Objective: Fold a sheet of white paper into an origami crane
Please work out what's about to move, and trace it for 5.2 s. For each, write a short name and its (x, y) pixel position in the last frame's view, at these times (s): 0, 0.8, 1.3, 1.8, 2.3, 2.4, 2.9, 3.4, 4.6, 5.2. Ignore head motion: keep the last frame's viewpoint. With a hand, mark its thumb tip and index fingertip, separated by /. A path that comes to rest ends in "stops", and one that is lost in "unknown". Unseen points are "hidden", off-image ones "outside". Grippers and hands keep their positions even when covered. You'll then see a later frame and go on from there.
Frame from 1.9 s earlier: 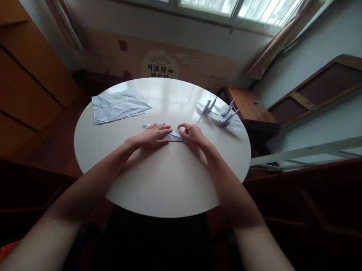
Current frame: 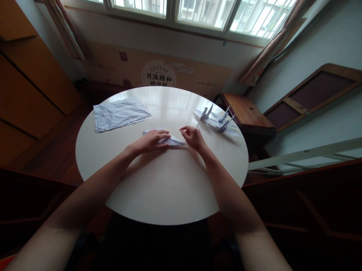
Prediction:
partly folded white paper: (171, 141) (171, 138) (168, 139) (169, 140) (172, 142) (172, 141) (168, 133) (170, 125) (172, 136) (171, 133)
left hand: (170, 145)/(172, 138) (168, 144)/(170, 136) (163, 137)/(166, 133) (165, 138)/(166, 139) (165, 141)/(172, 142) (168, 143)/(172, 142) (163, 135)/(164, 138) (164, 125)/(163, 126) (167, 143)/(173, 138) (165, 139)/(165, 140)
right hand: (181, 131)/(179, 132) (177, 139)/(176, 140) (178, 136)/(176, 136) (178, 138)/(176, 135) (176, 138)/(175, 135) (177, 137)/(176, 134) (183, 135)/(175, 127) (181, 124)/(199, 108) (176, 139)/(173, 135) (176, 139)/(173, 139)

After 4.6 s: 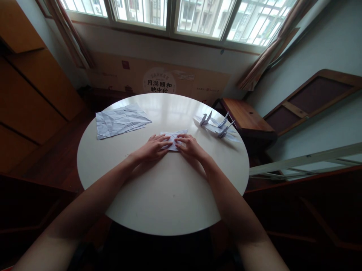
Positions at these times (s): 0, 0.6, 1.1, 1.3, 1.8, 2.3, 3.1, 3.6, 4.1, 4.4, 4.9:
left hand: (167, 150)/(173, 144) (165, 145)/(165, 146) (165, 146)/(164, 147) (165, 144)/(170, 141) (163, 144)/(167, 146) (161, 142)/(170, 139) (165, 144)/(166, 140) (162, 145)/(170, 143) stops
right hand: (176, 145)/(174, 141) (176, 145)/(173, 145) (179, 140)/(178, 140) (178, 140)/(176, 140) (171, 147)/(169, 147) (174, 143)/(175, 146) (174, 142)/(172, 144) (176, 145)/(175, 138) stops

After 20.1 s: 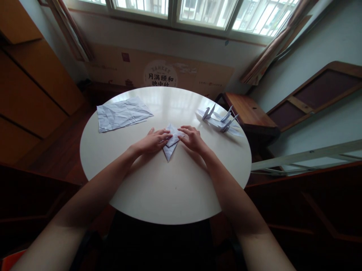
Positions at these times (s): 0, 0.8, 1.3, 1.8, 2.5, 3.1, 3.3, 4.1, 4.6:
left hand: (168, 141)/(173, 137) (169, 142)/(173, 137) (171, 145)/(172, 139) (168, 142)/(172, 138) (160, 133)/(165, 123) (164, 137)/(170, 136) (167, 140)/(171, 134) stops

